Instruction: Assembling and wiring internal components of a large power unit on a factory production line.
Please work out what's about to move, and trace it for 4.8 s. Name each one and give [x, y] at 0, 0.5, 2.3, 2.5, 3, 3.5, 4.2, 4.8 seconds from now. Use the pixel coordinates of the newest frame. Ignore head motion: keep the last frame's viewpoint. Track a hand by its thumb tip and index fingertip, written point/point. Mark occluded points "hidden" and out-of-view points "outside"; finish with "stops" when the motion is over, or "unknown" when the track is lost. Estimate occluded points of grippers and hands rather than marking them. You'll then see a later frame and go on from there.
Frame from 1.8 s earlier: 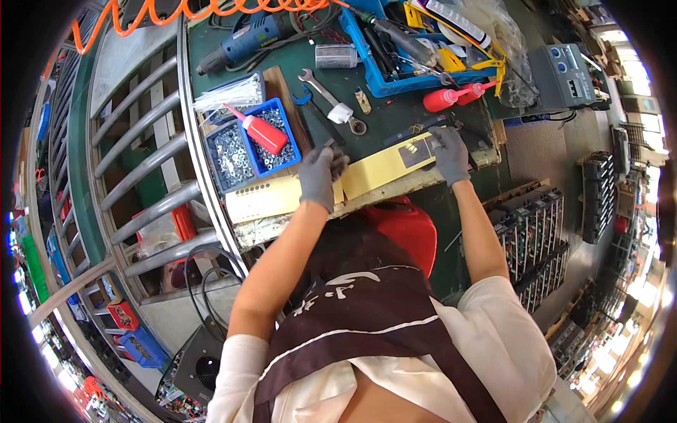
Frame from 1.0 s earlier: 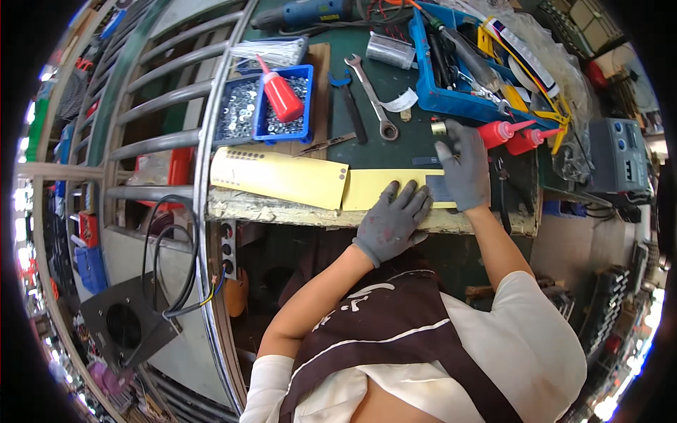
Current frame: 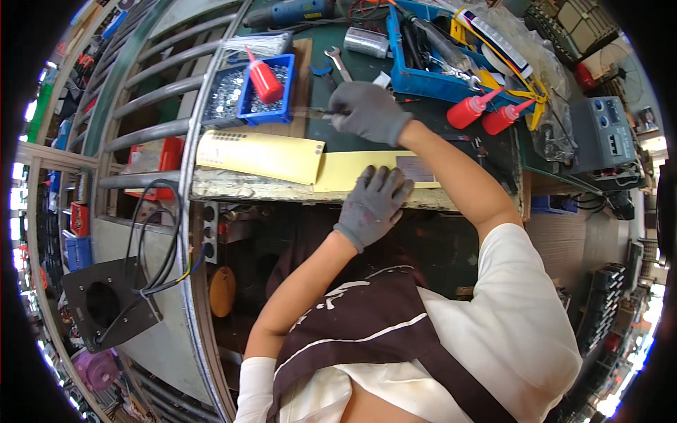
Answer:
silver rectangular sticker label: [416, 168] [416, 168] [216, 240] [181, 253] [174, 279] [171, 277] [148, 279] [145, 277]
metal tweezers: [315, 113] [452, 166] hidden hidden hidden hidden hidden hidden
left hand: [401, 211]/[411, 181] [424, 181]/[415, 168] [233, 268]/[220, 270] [215, 292]/[194, 291] [170, 319]/[171, 310] [166, 311]/[170, 306] [173, 292]/[169, 284] [143, 293]/[148, 292]
right hand: [335, 118]/[337, 107] [468, 170]/[470, 160] [226, 253]/[220, 241] [188, 262]/[180, 256] [171, 282]/[171, 281] [167, 275]/[165, 271] [138, 281]/[139, 277] [135, 281]/[139, 277]

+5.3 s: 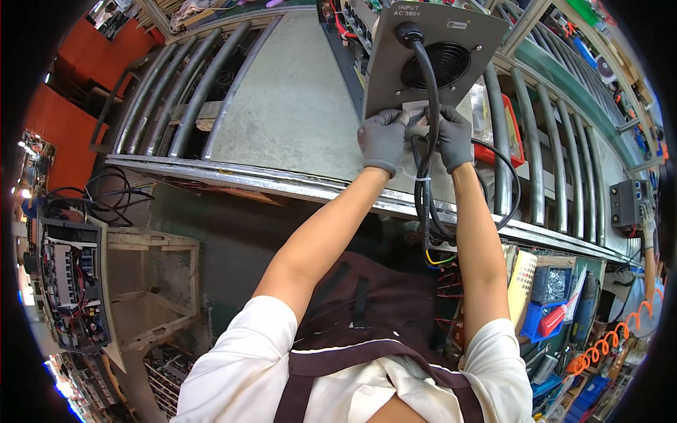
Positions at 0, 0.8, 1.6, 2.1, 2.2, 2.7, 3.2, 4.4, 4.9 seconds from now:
coiled black power cable: [457, 185] [457, 185] [457, 185] [457, 185] [457, 185] [457, 185] [457, 185] [417, 212] [246, 286]
left hand: [407, 114]/[403, 119] [404, 112]/[400, 114] [385, 102]/[385, 106] [394, 105]/[391, 106] [396, 105]/[394, 107] [376, 114]/[372, 122] [358, 135]/[359, 139] [339, 133]/[372, 145] [182, 282]/[237, 245]
right hand: [431, 109]/[426, 108] [426, 105]/[423, 104] [416, 101]/[413, 102] [408, 101]/[414, 106] [408, 100]/[417, 108] [447, 92]/[438, 94] [420, 116]/[408, 113] [360, 265]/[396, 218] [318, 281]/[315, 258]

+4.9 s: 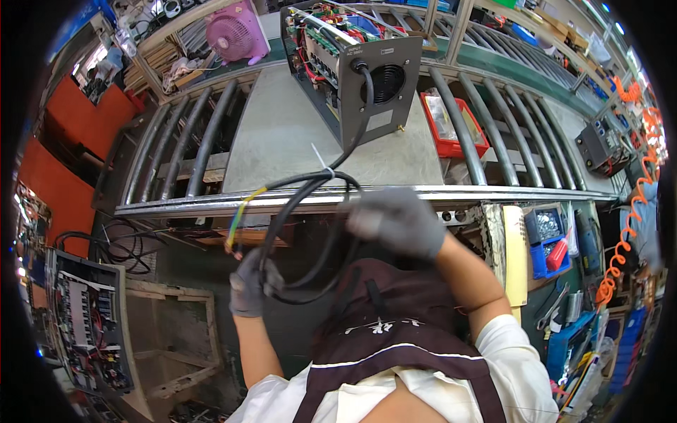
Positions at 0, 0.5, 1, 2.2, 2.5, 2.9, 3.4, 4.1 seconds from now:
grey open-chassis power unit: [352, 76] [355, 85] [355, 79] [379, 72] [386, 70] stops
coiled black power cable: [305, 227] [308, 212] [307, 215] [381, 218] [388, 216] [392, 207] stops
left hand: [227, 278]/[271, 248] [226, 227]/[244, 230] [230, 226]/[242, 232] [331, 238]/[351, 242] [346, 236]/[360, 239] [352, 224]/[360, 228] stops
right hand: [354, 225]/[347, 213] [382, 47]/[378, 32] [387, 43]/[379, 34] [430, 45]/[423, 42] [444, 45]/[439, 43] [450, 45]/[449, 44] stops

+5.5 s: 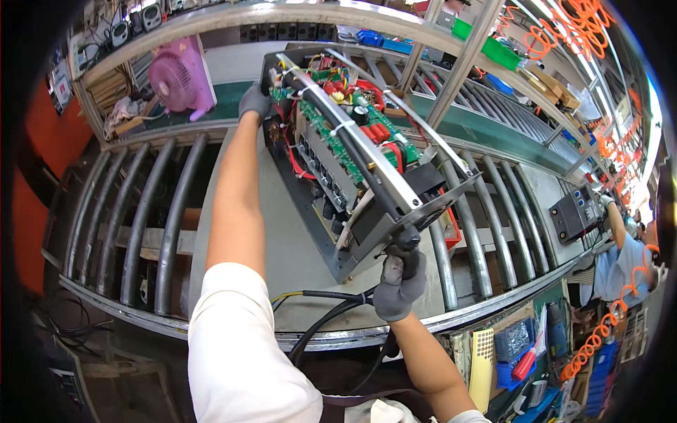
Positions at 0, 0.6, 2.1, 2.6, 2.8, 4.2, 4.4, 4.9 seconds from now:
grey open-chassis power unit: [354, 153] [338, 189] [396, 282] [377, 244] [365, 209] [389, 145] [387, 144] [371, 159]
coiled black power cable: [344, 323] [384, 330] [449, 264] stops
left hand: [272, 90]/[265, 84] [216, 142]/[208, 132] [278, 234]/[271, 213] [271, 192]/[264, 184] [275, 93]/[268, 83] [307, 54]/[289, 47] [288, 62]/[268, 63] [284, 58]/[275, 52]
right hand: [392, 258]/[389, 248] [471, 224]/[474, 211] [472, 302]/[500, 284] [482, 241]/[502, 220] [484, 210]/[500, 190] [492, 150]/[491, 144] [487, 152]/[489, 146] [480, 160]/[488, 145]

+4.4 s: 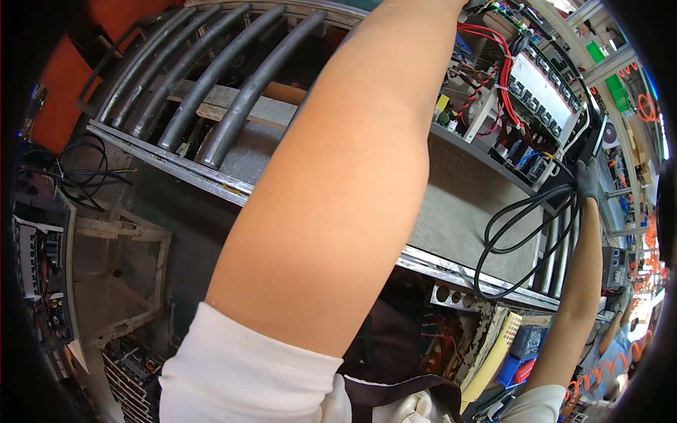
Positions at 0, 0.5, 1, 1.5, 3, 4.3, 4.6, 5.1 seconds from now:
grey open-chassis power unit: [518, 100] [510, 103] [512, 114] [472, 74] [504, 100] [496, 101] [501, 97] [496, 101]
red glue squeeze bottle: [524, 371] [524, 371] [524, 371] [524, 371] [492, 161] hidden [489, 131] [487, 118]
right hand: [581, 159]/[583, 157] [580, 160]/[587, 153] [529, 313]/[543, 286] [529, 398]/[539, 395] [480, 160]/[508, 153] unknown

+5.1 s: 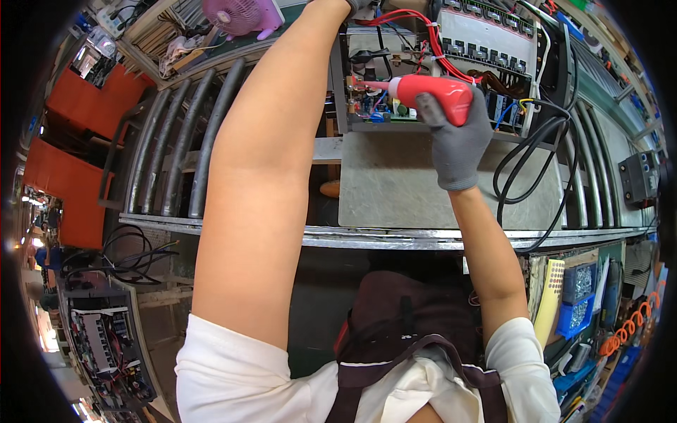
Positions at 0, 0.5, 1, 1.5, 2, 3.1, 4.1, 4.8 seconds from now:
grey open-chassis power unit: [449, 66] [446, 71] [444, 73] [450, 72] [448, 74] [425, 80] [462, 82] [466, 111]
red glue squeeze bottle: [431, 94] [437, 65] [478, 68] [497, 117] [475, 127] [480, 123] [590, 183] [526, 191]
right hand: [419, 93]/[445, 83] [436, 52]/[442, 57] [479, 56]/[477, 56] [502, 108]/[507, 103] [464, 123]/[488, 116] [473, 117]/[490, 113] [611, 195]/[596, 170] [517, 185]/[539, 183]

